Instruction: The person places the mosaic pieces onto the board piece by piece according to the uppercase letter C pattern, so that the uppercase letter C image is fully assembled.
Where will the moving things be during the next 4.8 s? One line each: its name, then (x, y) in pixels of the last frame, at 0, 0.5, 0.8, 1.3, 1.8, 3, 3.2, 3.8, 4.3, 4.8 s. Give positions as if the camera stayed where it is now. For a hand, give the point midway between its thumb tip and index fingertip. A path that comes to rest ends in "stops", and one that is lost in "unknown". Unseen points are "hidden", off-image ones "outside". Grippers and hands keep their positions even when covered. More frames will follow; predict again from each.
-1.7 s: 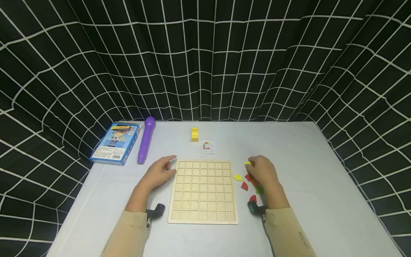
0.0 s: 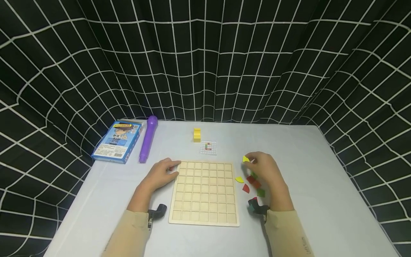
yellow quarter-circle tile: (246, 159) (227, 161) (216, 169) (214, 173) stops
red square tile: (250, 179) (250, 179) (250, 179) (250, 179) hidden (245, 173) (244, 172) (232, 159) (212, 169) (206, 173)
right hand: (250, 161) (230, 163) (220, 170) (218, 174) (230, 164) (252, 173) (251, 173) (239, 160) (219, 170) (213, 174)

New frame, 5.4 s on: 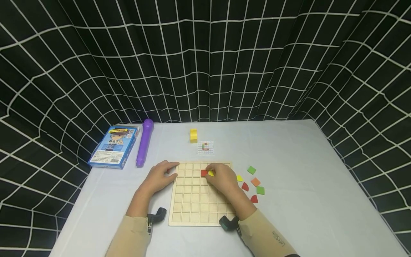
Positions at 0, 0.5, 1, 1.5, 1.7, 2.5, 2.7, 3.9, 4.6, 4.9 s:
yellow quarter-circle tile: (240, 178) (240, 177) (239, 175) (240, 175) (239, 173) (218, 162) (208, 165) (197, 173) stops
right hand: (211, 173) (228, 165) (243, 178) (246, 176) (246, 174) (224, 163) (214, 166) (202, 174) (226, 164) (241, 164)

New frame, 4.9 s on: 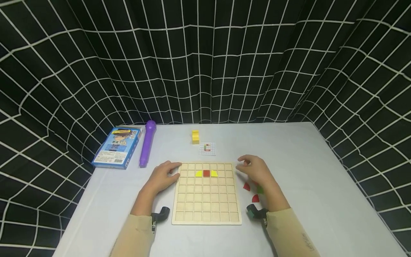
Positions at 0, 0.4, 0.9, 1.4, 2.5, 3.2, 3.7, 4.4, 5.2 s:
green square tile: (253, 170) (253, 170) (247, 166) (228, 163) (198, 181) stops
green square tile: (260, 190) (260, 190) (260, 190) (260, 190) (260, 190) (260, 190) (260, 188) (260, 185) (209, 186)
right hand: (242, 164) (259, 172) (253, 168) (234, 163) (204, 182) (214, 180) (256, 186) (265, 187) (213, 187)

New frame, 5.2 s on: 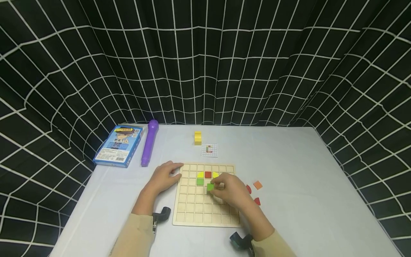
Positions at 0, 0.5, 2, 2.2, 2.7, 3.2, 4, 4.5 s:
green square tile: (211, 187) (199, 191) stops
red quarter-circle tile: (249, 189) (249, 189) (249, 189) (249, 189) (249, 189) (248, 188) (246, 188) (241, 184)
right hand: (215, 189) (205, 192) (219, 175) (221, 174) (243, 175) (252, 190) (253, 191) (246, 186)

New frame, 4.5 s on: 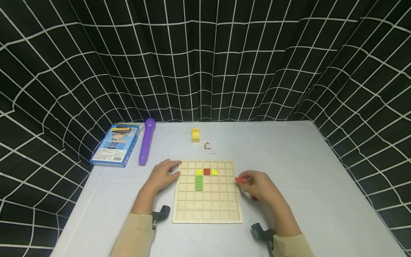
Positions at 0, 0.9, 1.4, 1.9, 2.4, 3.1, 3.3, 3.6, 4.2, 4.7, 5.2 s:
red quarter-circle tile: (240, 181) (199, 195) stops
orange square tile: (258, 180) (258, 180) (258, 180) (258, 180) (258, 180) (258, 179) (249, 178) (224, 187) (207, 196) stops
right hand: (244, 183) (204, 197) (204, 196) (236, 182) (260, 179) (263, 181) (254, 180) (229, 189) (213, 196) (235, 193) (260, 199)

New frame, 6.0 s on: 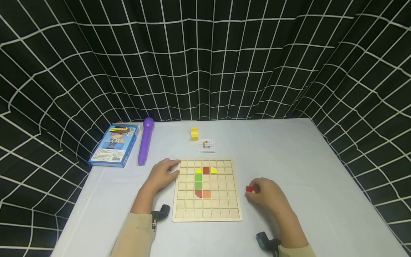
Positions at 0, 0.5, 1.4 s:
red quarter-circle tile: (249, 189) (226, 189) (214, 193)
right hand: (252, 193) (228, 193) (219, 189)

